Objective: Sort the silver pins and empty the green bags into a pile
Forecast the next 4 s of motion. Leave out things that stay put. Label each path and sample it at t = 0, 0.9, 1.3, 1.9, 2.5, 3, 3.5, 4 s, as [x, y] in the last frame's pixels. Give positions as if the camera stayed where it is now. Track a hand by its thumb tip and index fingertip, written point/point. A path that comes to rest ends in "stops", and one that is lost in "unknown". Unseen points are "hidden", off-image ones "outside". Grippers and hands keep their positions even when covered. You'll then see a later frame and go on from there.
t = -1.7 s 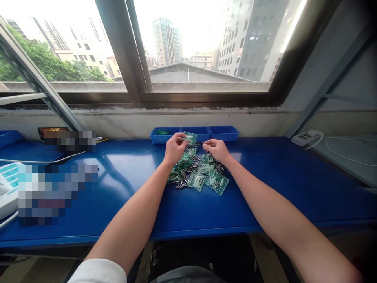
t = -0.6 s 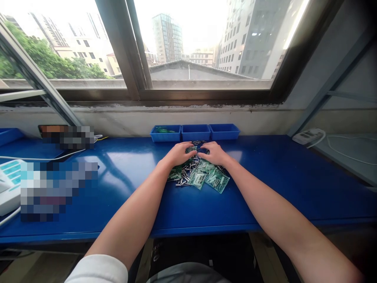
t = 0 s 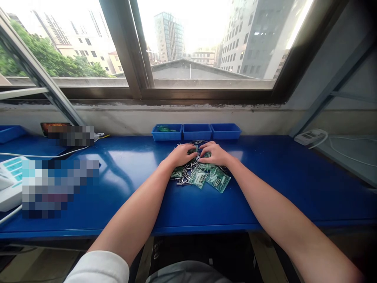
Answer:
small green plastic bag: [205, 164] [201, 146] [199, 144] [202, 140] [164, 129] hidden hidden hidden
left hand: [198, 154]/[198, 149] [200, 147]/[198, 145] [200, 147]/[197, 149] [200, 144]/[198, 140] [179, 135]/[172, 122] [184, 143]/[184, 137] [197, 151]/[190, 150] [192, 145]/[190, 151]
right hand: [199, 161]/[200, 158] [200, 150]/[205, 146] [204, 148]/[200, 138] [203, 140]/[204, 146] [205, 139]/[206, 139] [207, 143]/[205, 145] [205, 146]/[204, 147] [204, 147]/[203, 146]

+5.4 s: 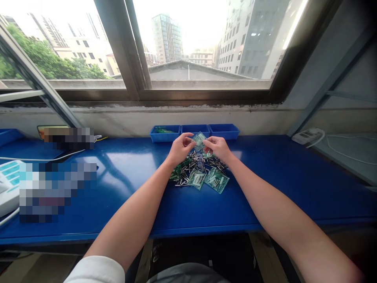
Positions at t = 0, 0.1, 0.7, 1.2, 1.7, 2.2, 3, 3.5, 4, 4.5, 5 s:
small green plastic bag: [199, 141] [199, 142] [164, 129] [164, 129] [164, 129] [164, 129] [164, 129] [164, 129] hidden hidden hidden
small green plastic bag: [207, 156] [207, 156] [207, 156] [207, 156] [208, 153] [207, 152] [199, 144] [190, 139] [175, 138] [168, 130] [168, 130]
left hand: [196, 143]/[195, 136] [196, 144]/[194, 136] [178, 135]/[169, 124] [181, 140]/[181, 134] [183, 142]/[185, 139] [184, 142]/[186, 141] [200, 147]/[198, 144] [190, 139]/[187, 133] [171, 134]/[172, 135] [169, 131]/[167, 125] [184, 156]/[178, 155]
right hand: [202, 141]/[204, 145] [202, 141]/[205, 146] [203, 139]/[204, 146] [208, 146]/[209, 144] [205, 157]/[206, 151] [202, 154]/[203, 155] [203, 143]/[200, 147] [202, 144]/[201, 140] [201, 147]/[201, 146] [201, 148]/[200, 148] [205, 147]/[203, 148]

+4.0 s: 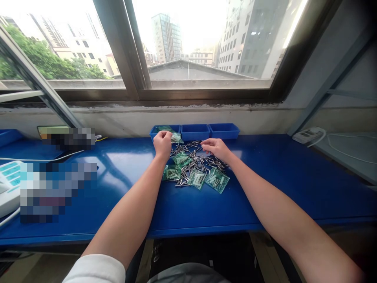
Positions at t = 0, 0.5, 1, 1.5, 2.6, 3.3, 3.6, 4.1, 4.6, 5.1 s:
small green plastic bag: [175, 138] [168, 129] [168, 129] [168, 129] hidden hidden hidden hidden hidden hidden
small green plastic bag: [181, 160] [181, 160] [181, 160] [183, 158] [199, 140] [172, 140] [175, 127] stops
left hand: [171, 134]/[172, 134] [169, 131]/[167, 125] [184, 156]/[178, 155] [184, 158]/[178, 155] [198, 145]/[193, 134] [168, 132]/[172, 134] [178, 133]/[172, 125] [178, 142]/[181, 136] [178, 134]/[177, 126] [188, 134]/[181, 126]

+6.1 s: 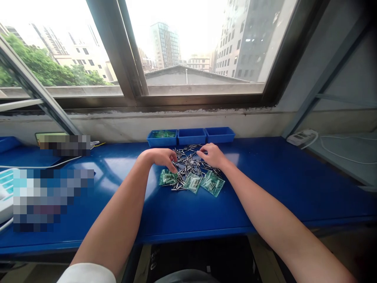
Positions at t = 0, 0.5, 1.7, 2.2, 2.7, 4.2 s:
small green plastic bag: [168, 178] [169, 173] [194, 147] [170, 136] hidden [154, 134]
left hand: [176, 170]/[177, 162] [179, 173]/[177, 168] [192, 149]/[190, 146] [169, 137]/[167, 133] unknown
right hand: [198, 152]/[200, 155] [197, 152]/[200, 155] [197, 147]/[198, 150] [197, 149]/[198, 153] [197, 150]/[198, 155] [211, 177]/[203, 161]

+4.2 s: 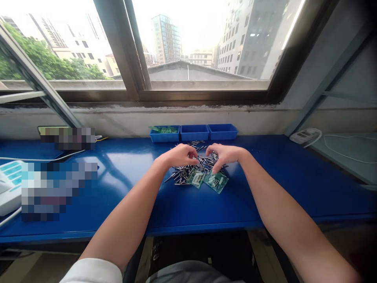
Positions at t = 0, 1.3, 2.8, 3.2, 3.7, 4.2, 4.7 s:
small green plastic bag: [196, 178] [189, 152] [187, 153] [187, 153] [187, 151] [186, 147] [196, 148]
small green plastic bag: [216, 181] [202, 148] [167, 126] [165, 129] stops
left hand: [199, 163]/[197, 160] [192, 151]/[191, 144] [175, 134]/[167, 125] [179, 139]/[177, 134] [192, 153]/[185, 149] [191, 153]/[187, 143] [198, 152]/[196, 145]
right hand: [214, 173]/[206, 157] [203, 147]/[208, 146] [201, 145]/[201, 142] [201, 147]/[200, 147] [201, 150]/[199, 150] [200, 150]/[199, 150] [199, 148]/[198, 147]

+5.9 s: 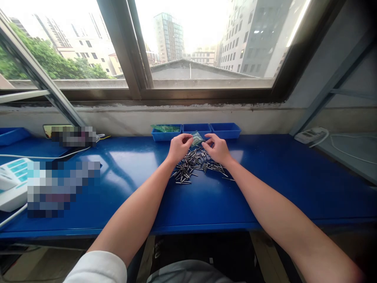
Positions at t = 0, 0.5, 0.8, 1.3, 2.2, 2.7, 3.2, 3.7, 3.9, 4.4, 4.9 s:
small green plastic bag: [196, 139] [173, 130] [170, 129] stops
pile of silver pins: [194, 162] [194, 162] [194, 162] [194, 162] [194, 159] [197, 153] stops
left hand: [194, 139]/[193, 138] [172, 128]/[172, 128] [176, 133]/[170, 125] [178, 138]/[178, 136] [185, 181]/[178, 148] [201, 163]/[197, 144] [202, 163]/[198, 144] [204, 162]/[201, 146] [204, 163]/[200, 146] [202, 159]/[199, 142] [195, 145]/[198, 142]
right hand: [203, 143]/[204, 137] [202, 146]/[202, 143] [202, 148]/[201, 146] [204, 146]/[203, 147] [207, 170]/[215, 148] [195, 147]/[197, 145] [197, 147]/[196, 149] [198, 148]/[197, 150] [198, 147]/[197, 150] [197, 144]/[195, 144] [199, 139]/[198, 139]

